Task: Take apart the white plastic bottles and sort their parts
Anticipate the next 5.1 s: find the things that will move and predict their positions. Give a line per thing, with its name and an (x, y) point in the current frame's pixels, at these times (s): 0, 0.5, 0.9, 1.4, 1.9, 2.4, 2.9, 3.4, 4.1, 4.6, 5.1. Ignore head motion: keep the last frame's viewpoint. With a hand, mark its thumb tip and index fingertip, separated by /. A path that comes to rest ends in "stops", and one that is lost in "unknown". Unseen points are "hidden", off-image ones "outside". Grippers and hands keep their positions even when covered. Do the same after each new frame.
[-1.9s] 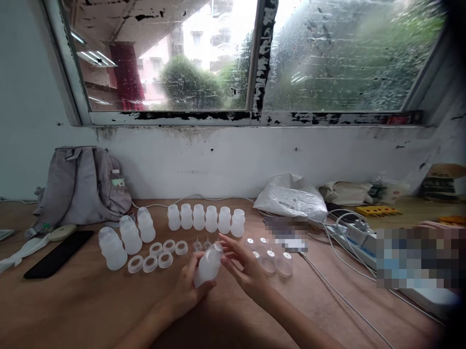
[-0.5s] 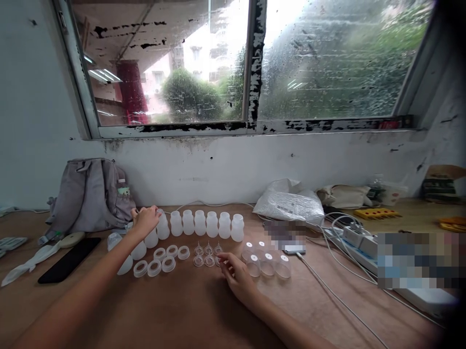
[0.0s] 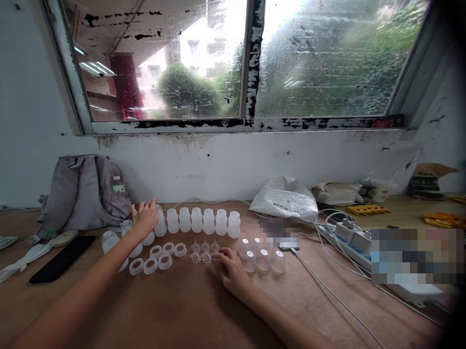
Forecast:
white plastic bottle: (173, 221) (173, 221) (173, 221) (173, 221) (173, 221) (173, 221) (173, 221) (173, 221) (173, 221) (173, 220) (167, 232)
white screw ring: (165, 262) (166, 262) (196, 268) (200, 274) (204, 277) (207, 273) (210, 271) (212, 272) (213, 278) (217, 272) (218, 272)
clear silicone nipple: (216, 257) (203, 271) (201, 278) (200, 273) (204, 274) (207, 273) (211, 269) (212, 271) (213, 277) (218, 272) (219, 271)
left hand: (158, 209)/(157, 201) (169, 266)/(167, 262) (199, 274)/(198, 262) (207, 284)/(206, 263) (201, 263)/(205, 270) (201, 260)/(204, 258) (210, 275)/(208, 262) (210, 277)/(211, 272) (202, 290)/(211, 275) (181, 231)/(179, 218) (175, 229)/(174, 228)
right hand: (220, 264)/(212, 257) (212, 286)/(200, 274) (217, 270)/(208, 256) (219, 267)/(211, 253) (219, 282)/(204, 261) (212, 272)/(209, 266) (218, 272)/(212, 261) (218, 275)/(212, 270) (219, 274)/(215, 269) (223, 273)/(215, 266) (224, 272)/(216, 260)

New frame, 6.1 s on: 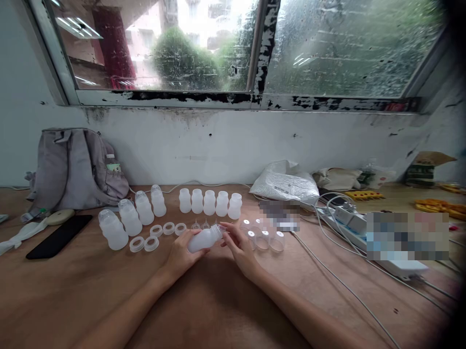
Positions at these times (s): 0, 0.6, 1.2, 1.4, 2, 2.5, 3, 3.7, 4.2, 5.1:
white plastic bottle: (202, 240) (203, 245) (202, 248) (203, 248) (200, 242) (200, 243) (201, 245) (199, 249) (189, 230) (176, 203)
white screw ring: (216, 233) (218, 241) (217, 244) (218, 244) (214, 236) (214, 236) (215, 239) (215, 246) (197, 223) (172, 192)
clear silicone nipple: (220, 231) (224, 239) (223, 243) (223, 242) (222, 231) (221, 233) (222, 236) (222, 243) hidden hidden
clear bottle cap: (250, 240) (250, 240) (250, 240) (250, 240) (244, 230) (224, 232) (223, 236) (221, 242) (200, 219) (172, 187)
left hand: (207, 249)/(203, 233) (206, 254)/(206, 234) (208, 254)/(207, 239) (209, 258)/(208, 239) (205, 248)/(203, 236) (205, 249)/(204, 237) (205, 251)/(204, 240) (205, 255)/(204, 243) unknown
right hand: (225, 233)/(221, 224) (228, 230)/(234, 244) (223, 248)/(218, 231) (221, 246)/(217, 235) (247, 230)/(248, 229) (232, 226)/(232, 234) (229, 229)/(231, 240) (228, 236)/(230, 245) (225, 237)/(219, 220) (231, 231)/(227, 226)

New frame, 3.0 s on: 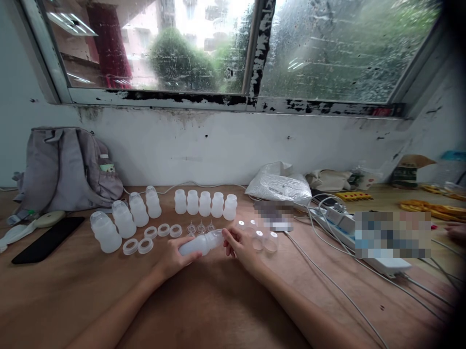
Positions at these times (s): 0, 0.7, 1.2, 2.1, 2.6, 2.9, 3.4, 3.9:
white plastic bottle: (195, 247) (193, 252) (183, 232) (170, 205) (167, 203) stops
white screw ring: (210, 240) (210, 247) (192, 225) (168, 194) stops
clear bottle cap: (218, 238) (216, 244) (195, 220) (167, 188) stops
right hand: (224, 231)/(226, 242) (223, 237)/(225, 247) (220, 239)/(215, 222) (226, 232)/(223, 227) (223, 237)/(218, 233) (220, 241)/(213, 236) (215, 242)/(208, 240) (206, 242)/(203, 233)

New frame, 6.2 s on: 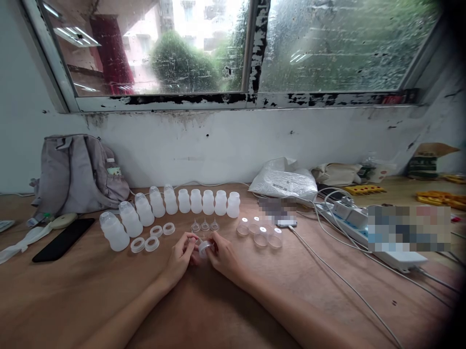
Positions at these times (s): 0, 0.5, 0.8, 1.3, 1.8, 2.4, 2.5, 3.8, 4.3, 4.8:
white plastic bottle: (184, 201) (184, 201) (184, 201) (184, 204) (189, 218) (197, 240) (197, 241) (197, 242) (199, 249) (206, 243)
white screw ring: (204, 248) (210, 248) (214, 243) (217, 237) (214, 231) (207, 233) (207, 234) (208, 236) (209, 237) (214, 233)
clear silicone nipple: (204, 247) (210, 247) (214, 243) (217, 237) (215, 230) (212, 231) (213, 232) (214, 232) (214, 232) (217, 228)
left hand: (196, 241)/(199, 241) (204, 256)/(209, 248) (189, 219)/(190, 211) (189, 207)/(188, 203) unknown
right hand: (210, 249)/(208, 247) (213, 247)/(210, 239) (217, 243)/(210, 239) (219, 236)/(213, 234) (215, 235)/(213, 224) (213, 236)/(213, 222) (214, 234)/(214, 226) (216, 231)/(218, 235) (216, 234)/(210, 225) (215, 229)/(214, 234)

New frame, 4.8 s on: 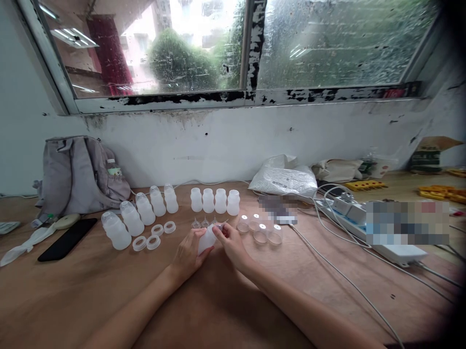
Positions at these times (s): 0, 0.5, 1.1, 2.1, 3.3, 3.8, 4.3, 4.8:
white plastic bottle: (206, 241) (203, 237) (203, 240) (209, 243) (181, 195) (183, 200) stops
white screw ring: (213, 231) (211, 228) (212, 232) (215, 230) (178, 185) (181, 190) stops
clear bottle cap: (242, 224) (233, 224) (221, 224) (218, 225) (177, 180) (180, 186) stops
left hand: (209, 248)/(207, 232) (208, 243)/(203, 228) (206, 247)/(204, 230) (208, 251)/(207, 228) (180, 181)/(179, 176) (182, 187)/(182, 181) (165, 228)/(168, 223) (158, 254)/(161, 245)

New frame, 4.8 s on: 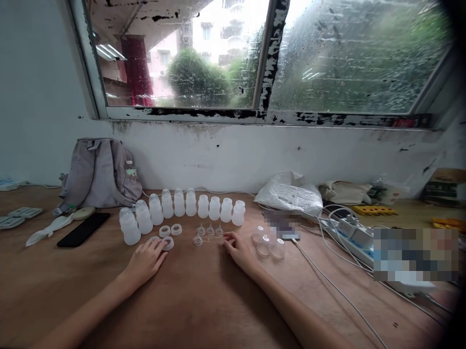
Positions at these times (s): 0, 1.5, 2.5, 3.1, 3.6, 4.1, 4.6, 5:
white plastic bottle: (203, 207) (203, 207) (203, 207) (203, 207) (203, 207) (203, 207) (205, 206) (204, 222)
white screw ring: hidden (198, 238) (219, 241) (218, 244) (222, 249) (229, 242) (227, 239) (225, 236)
white screw ring: (167, 243) (172, 232) stops
clear silicone nipple: (198, 240) (198, 238) (218, 240) (218, 243) (221, 248) (227, 243) (225, 240) (223, 236)
left hand: (166, 251)/(169, 244) (203, 242)/(200, 233) (216, 237)/(217, 236) (220, 245)/(224, 243) (216, 255)/(224, 241) (217, 234)/(222, 235) (205, 208)/(206, 201) (205, 228)/(205, 219)

